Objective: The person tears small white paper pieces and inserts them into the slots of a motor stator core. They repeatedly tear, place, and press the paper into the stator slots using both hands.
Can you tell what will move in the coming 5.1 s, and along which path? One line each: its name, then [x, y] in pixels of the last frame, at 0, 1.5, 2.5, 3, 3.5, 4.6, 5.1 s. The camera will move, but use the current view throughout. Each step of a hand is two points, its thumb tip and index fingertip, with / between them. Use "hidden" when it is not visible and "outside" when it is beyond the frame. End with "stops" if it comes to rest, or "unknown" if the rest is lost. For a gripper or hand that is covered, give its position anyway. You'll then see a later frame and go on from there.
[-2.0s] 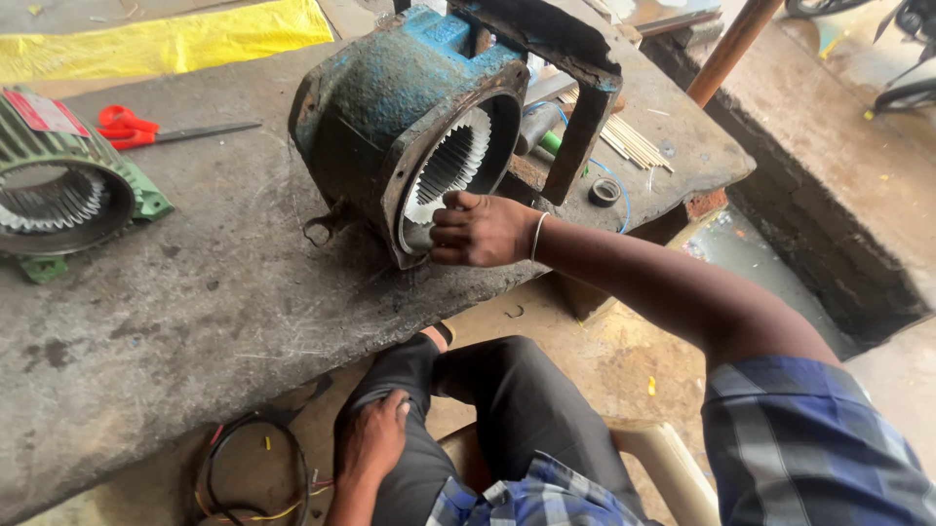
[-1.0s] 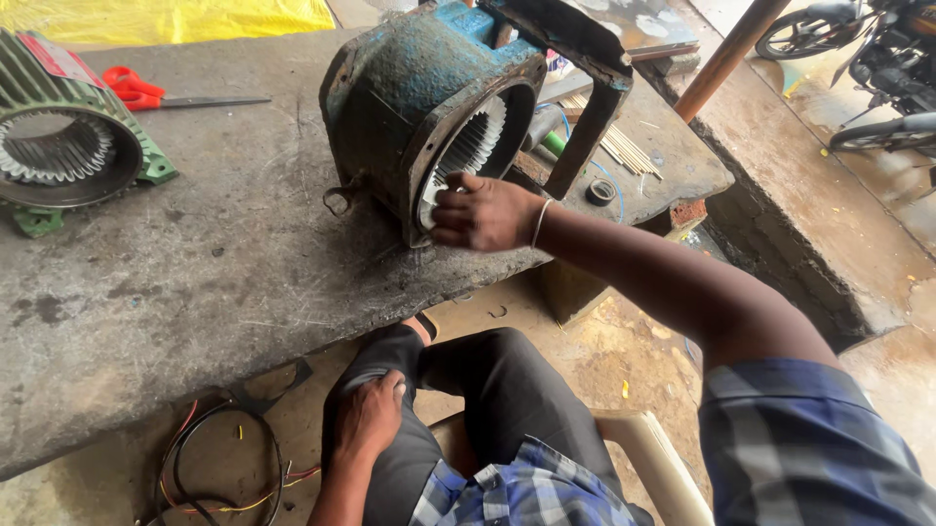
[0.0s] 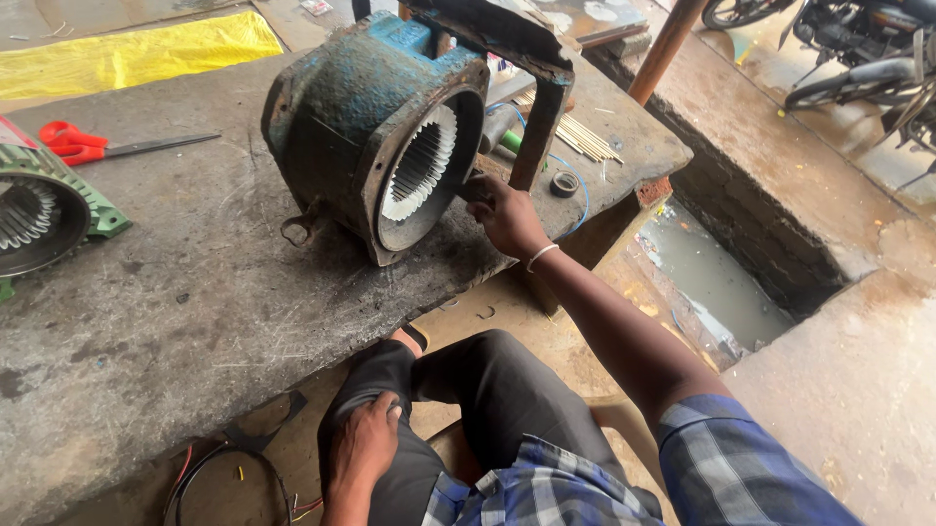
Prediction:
small scraping knife: [468, 191] [398, 239] [404, 238] [403, 237] [436, 212] [421, 235] [464, 173]
right hand: [470, 207]/[476, 182] [421, 245]/[418, 233] [425, 242]/[432, 239] [422, 240]/[422, 243] [439, 215]/[443, 229] [437, 231]/[436, 235] [462, 187]/[466, 195]

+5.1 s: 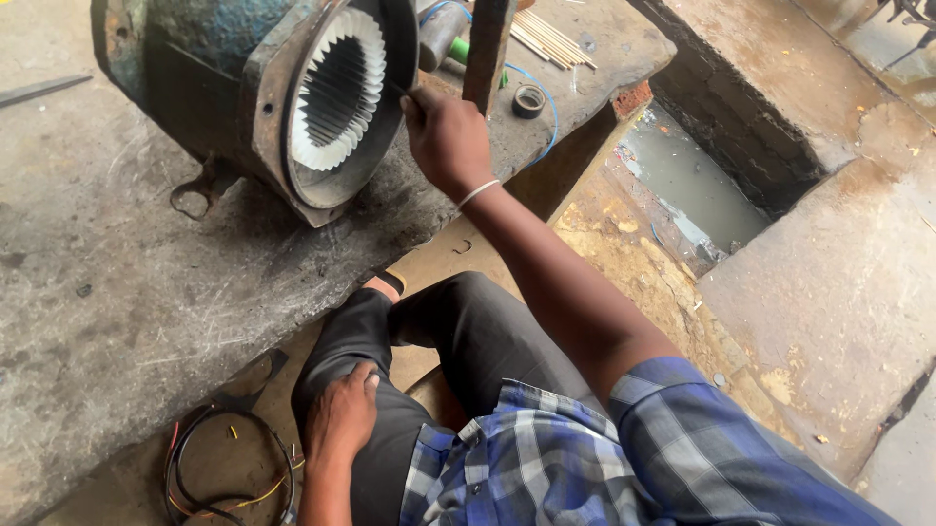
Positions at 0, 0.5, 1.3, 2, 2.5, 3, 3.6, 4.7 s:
small scraping knife: [405, 94] [350, 181] [333, 192] [377, 169] [351, 176] [361, 176] [368, 159] [326, 182]
right hand: [404, 111]/[412, 121] [372, 177]/[365, 169] [352, 195]/[340, 178] [385, 153]/[398, 164] [364, 169]/[369, 171] [375, 166]/[380, 164] [369, 167]/[366, 166] [356, 173]/[350, 178]

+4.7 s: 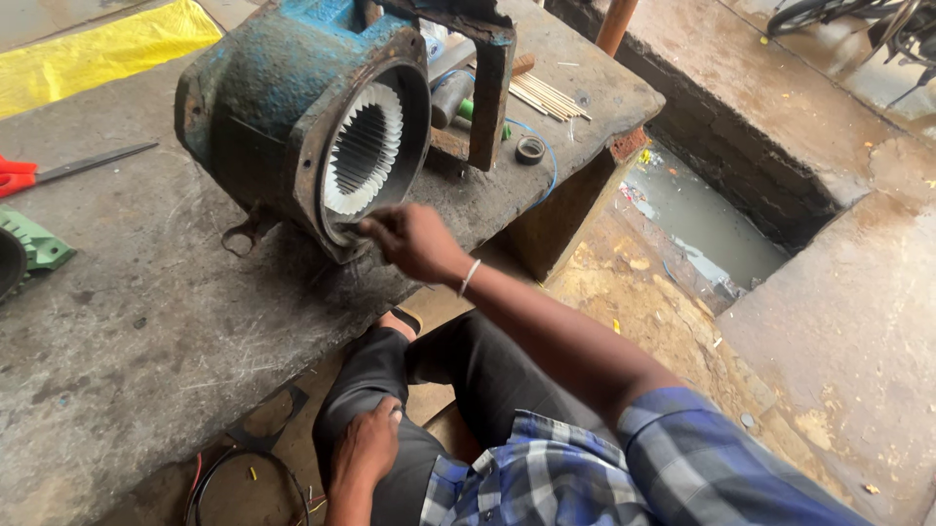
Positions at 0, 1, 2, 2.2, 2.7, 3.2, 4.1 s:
small scraping knife: [351, 226] [369, 213] [465, 337] [428, 372] [271, 400] [337, 453] [309, 378]
left hand: [397, 411]/[394, 402] [399, 411]/[396, 406] [458, 388]/[467, 373] [440, 408]/[434, 379] [297, 398]/[291, 381] [297, 425]/[325, 408] [329, 391]/[319, 374]
right hand: [378, 217]/[372, 222] [385, 220]/[379, 227] [482, 312]/[481, 343] [449, 350]/[448, 367] [442, 429]/[429, 414] [448, 422]/[436, 397] [443, 416]/[417, 394]

